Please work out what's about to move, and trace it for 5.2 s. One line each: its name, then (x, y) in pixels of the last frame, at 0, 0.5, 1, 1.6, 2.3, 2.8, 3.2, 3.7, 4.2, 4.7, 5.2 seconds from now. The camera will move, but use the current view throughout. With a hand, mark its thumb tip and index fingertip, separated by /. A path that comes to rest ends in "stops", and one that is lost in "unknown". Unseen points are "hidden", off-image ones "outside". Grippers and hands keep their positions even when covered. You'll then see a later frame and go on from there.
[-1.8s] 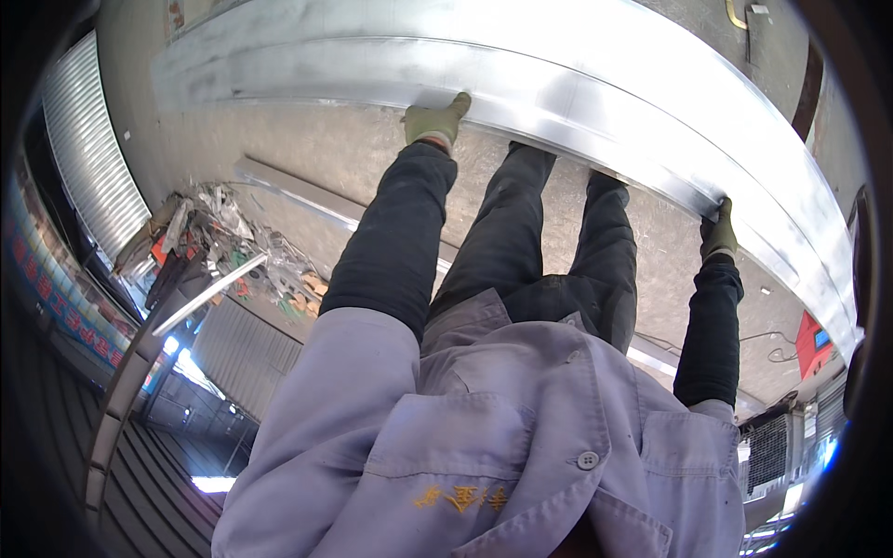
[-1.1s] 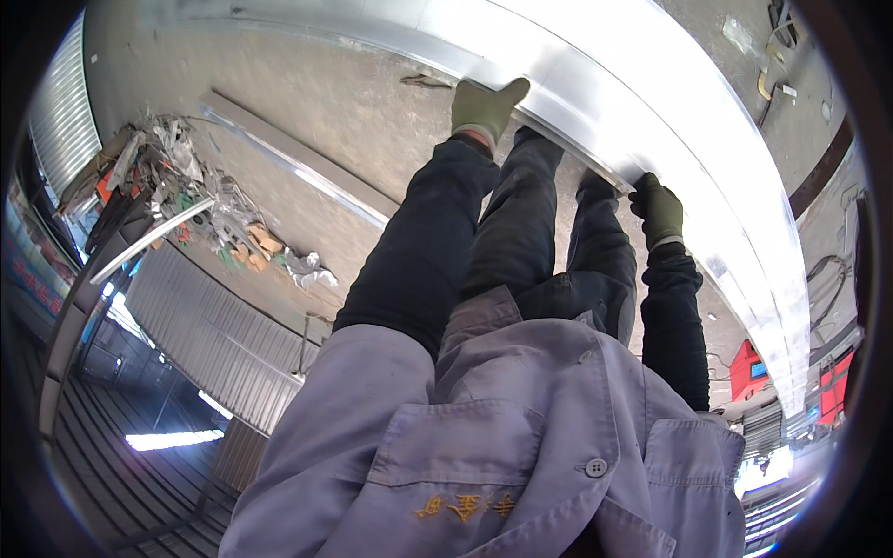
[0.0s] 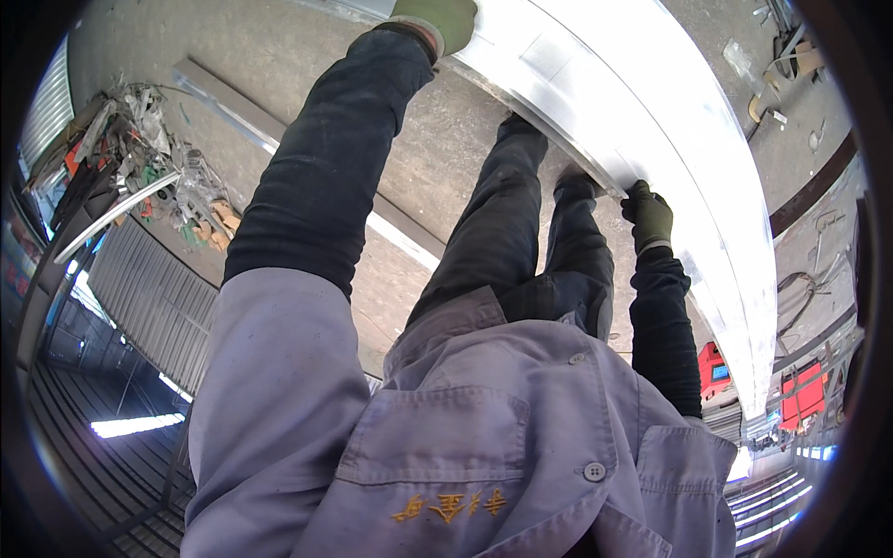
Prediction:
long narrow metal strip: (572, 134) (588, 150) (573, 145) (634, 186) (638, 194) (637, 193) (633, 184) (596, 159) (573, 139) (564, 140) (565, 138)
small marker pen: hidden hidden hidden hidden hidden hidden hidden hidden (540, 40) (505, 35) (506, 38)
left hand: (460, 20)/(457, 22) (565, 114)/(529, 85) (508, 81)/(472, 47) (458, 37)/(422, 20) (456, 35)/(420, 21) (455, 34)/(418, 22) (444, 36)/(416, 18) (524, 83)/(482, 56) (554, 103)/(526, 85) (547, 93)/(531, 87) (550, 94)/(531, 87)
right hand: (640, 178)/(630, 193) (621, 199)/(628, 191) (625, 177)/(607, 179) (702, 275)/(684, 285) (707, 280)/(687, 289) (706, 278)/(686, 287) (700, 273)/(690, 283) (682, 239)/(667, 228) (547, 25)/(545, 25) (509, 26)/(504, 22) (506, 33)/(499, 25)

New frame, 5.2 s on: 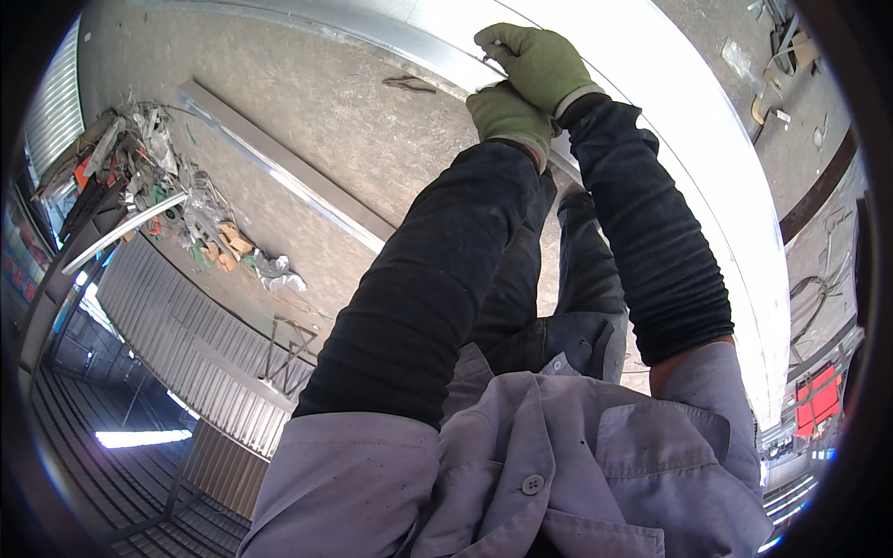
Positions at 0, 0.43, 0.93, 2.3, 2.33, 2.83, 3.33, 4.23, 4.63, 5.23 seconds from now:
long narrow metal strip: (561, 153) (557, 152) (555, 154) (555, 148) (556, 149) (575, 160) (597, 172) (572, 170) (552, 146) (594, 173)
small marker pen: (491, 52) (487, 48) (488, 45) (509, 58) (511, 59) (558, 98) (638, 164) (560, 110) (613, 156) (668, 215)
left hand: (542, 108)/(523, 102) (536, 109)/(521, 99) (535, 106)/(518, 99) (537, 111)/(515, 102) (537, 112)/(514, 101) (547, 121)/(504, 101) (535, 115)/(491, 94) (537, 121)/(498, 112) (534, 120)/(506, 102) (541, 121)/(494, 108)
right hand: (490, 45)/(483, 39) (486, 40)/(485, 33) (484, 39)/(496, 42) (502, 50)/(516, 51) (505, 53)/(519, 53) (559, 91)/(566, 97) (635, 161)/(637, 169) (559, 105)/(560, 101) (493, 57)/(498, 59) (631, 169)/(627, 163)

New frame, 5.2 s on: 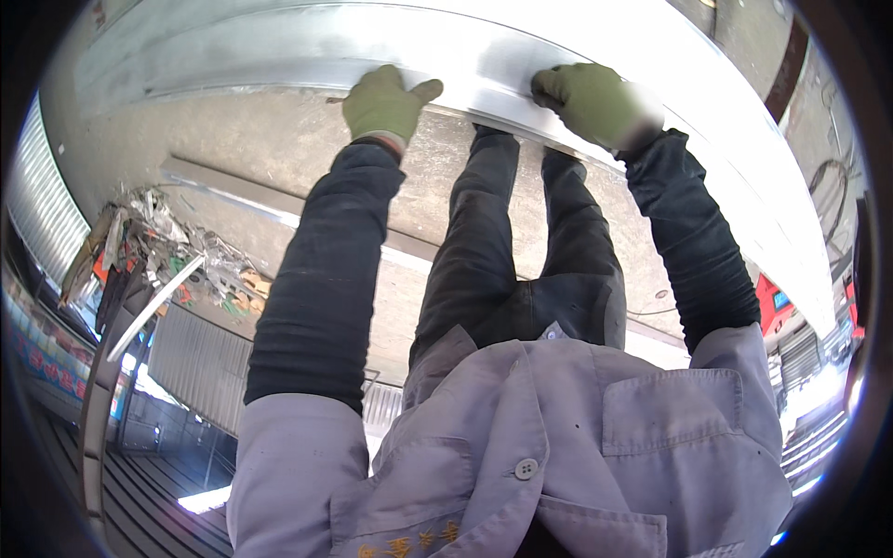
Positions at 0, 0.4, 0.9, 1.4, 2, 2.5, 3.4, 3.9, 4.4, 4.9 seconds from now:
long narrow metal strip: (522, 114) (552, 129) (547, 129) (542, 126) (539, 123) (541, 123) (537, 123) (557, 126) (593, 62) (596, 47)
small marker pen: (620, 130) (666, 157) (708, 192) (728, 210) (743, 226) (749, 231) (738, 260) (740, 216) (738, 161) (737, 151)
left hand: (443, 86)/(399, 93) (410, 82)/(367, 88) (383, 79)/(344, 91) (364, 76)/(326, 88) (358, 73)/(323, 86) (357, 74)/(320, 88) (359, 76)/(322, 89) (315, 56)/(310, 84) outside/(283, 14) outside
right hand: (552, 95)/(547, 91) (673, 163)/(669, 161) (711, 192)/(708, 190) (731, 209)/(729, 207) (749, 222)/(746, 222) (753, 227)/(750, 227) (751, 257)/(746, 253) (703, 191)/(682, 207) (744, 143)/(724, 160) (745, 132)/(725, 156)

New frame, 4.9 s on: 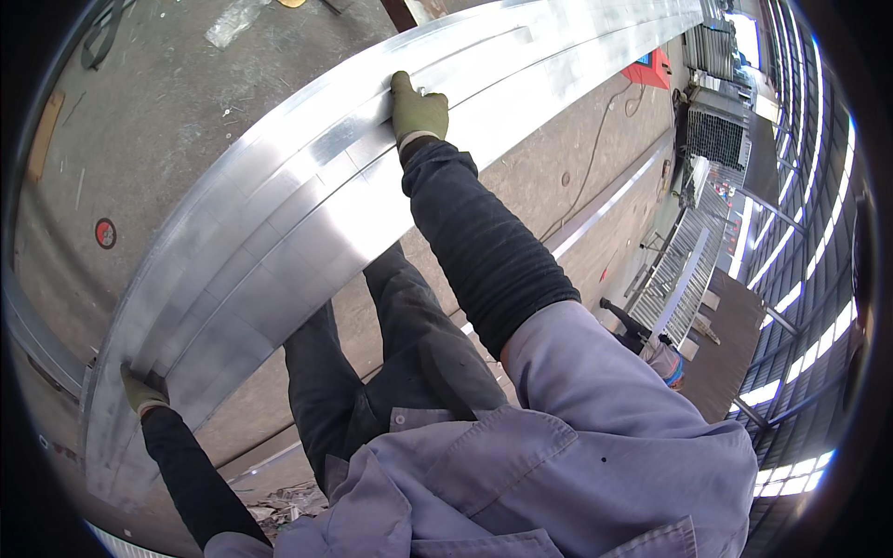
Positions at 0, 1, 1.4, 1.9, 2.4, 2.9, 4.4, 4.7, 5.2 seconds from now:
long narrow metal strip: (261, 205) (251, 221) (240, 228) (241, 224) (239, 229) (235, 237) (264, 200) (273, 190) (281, 184)
small marker pen: (423, 91) (440, 81) (440, 79) (446, 76) (447, 75) (438, 76) (422, 94) stops
left hand: (120, 360)/(133, 361) (137, 338)/(151, 370) (132, 357)/(150, 367) (132, 351)/(150, 365) (127, 352)/(148, 372) (129, 352)/(147, 371) (121, 354)/(135, 355) stops
right hand: (402, 76)/(427, 103) (425, 69)/(445, 89) (428, 63)/(449, 80) (432, 61)/(446, 76) (439, 64)/(449, 61) (431, 63)/(442, 57) (400, 74)/(427, 99) stops

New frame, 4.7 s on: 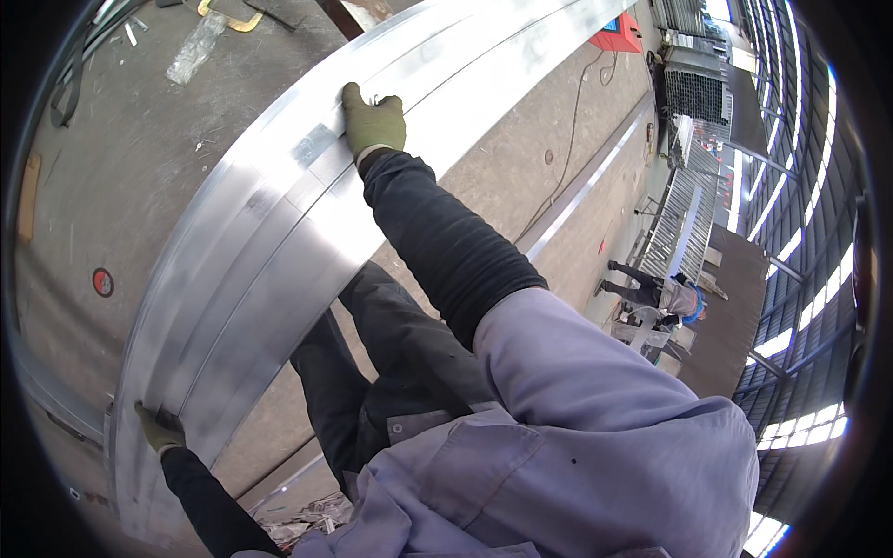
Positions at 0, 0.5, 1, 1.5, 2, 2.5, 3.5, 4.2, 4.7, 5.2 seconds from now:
long narrow metal strip: (254, 218) (261, 211) (256, 231) (247, 239) (227, 260) (176, 345) (183, 343) (217, 274) (223, 268) (227, 278)
small marker pen: (374, 100) (378, 101) (317, 132) (256, 170) (196, 218) (136, 367) (144, 380) (156, 348) (161, 331) (160, 339)
left hand: (135, 402)/(147, 398) (135, 399)/(148, 399) (154, 392)/(145, 391) (194, 303)/(186, 331) (202, 284)/(199, 309) (163, 320)/(158, 294) (181, 342)/(170, 303) (204, 285)/(197, 300) (214, 283)/(199, 302) (206, 284)/(196, 295)
right hand: (352, 87)/(382, 106) (357, 87)/(386, 108) (371, 109)/(376, 85) (377, 66)/(390, 95) (186, 209)/(183, 210) (127, 363)/(131, 356) (142, 380)/(142, 374) (151, 345)/(152, 337) (156, 332)/(159, 320) (153, 344)/(157, 330)

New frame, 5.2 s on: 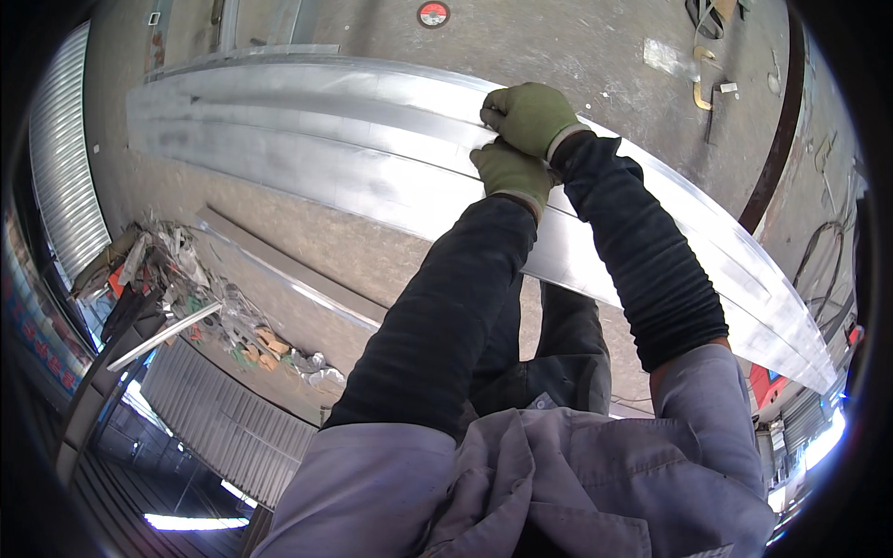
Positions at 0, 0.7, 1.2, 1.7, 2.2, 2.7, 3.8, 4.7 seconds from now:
long narrow metal strip: (558, 181) (576, 178) (579, 188) (591, 185) (600, 191) (607, 193) (605, 197) (600, 197)
small marker pen: (490, 121) (521, 131) (577, 153) (625, 178) (655, 197) (681, 214) (752, 271) (762, 281)
left hand: (547, 161)/(520, 147) (559, 174)/(517, 151) (549, 171)/(502, 157) (539, 166)/(487, 152) (523, 163)/(474, 144) (520, 162)/(470, 141) (500, 155)/(451, 134) (493, 153)/(446, 136)
right hand: (486, 114)/(492, 114) (521, 126)/(529, 125) (583, 151)/(589, 153) (629, 174)/(634, 176) (636, 180)/(637, 184) (690, 205)/(689, 217) (759, 266)/(757, 272) (770, 275)/(767, 283)

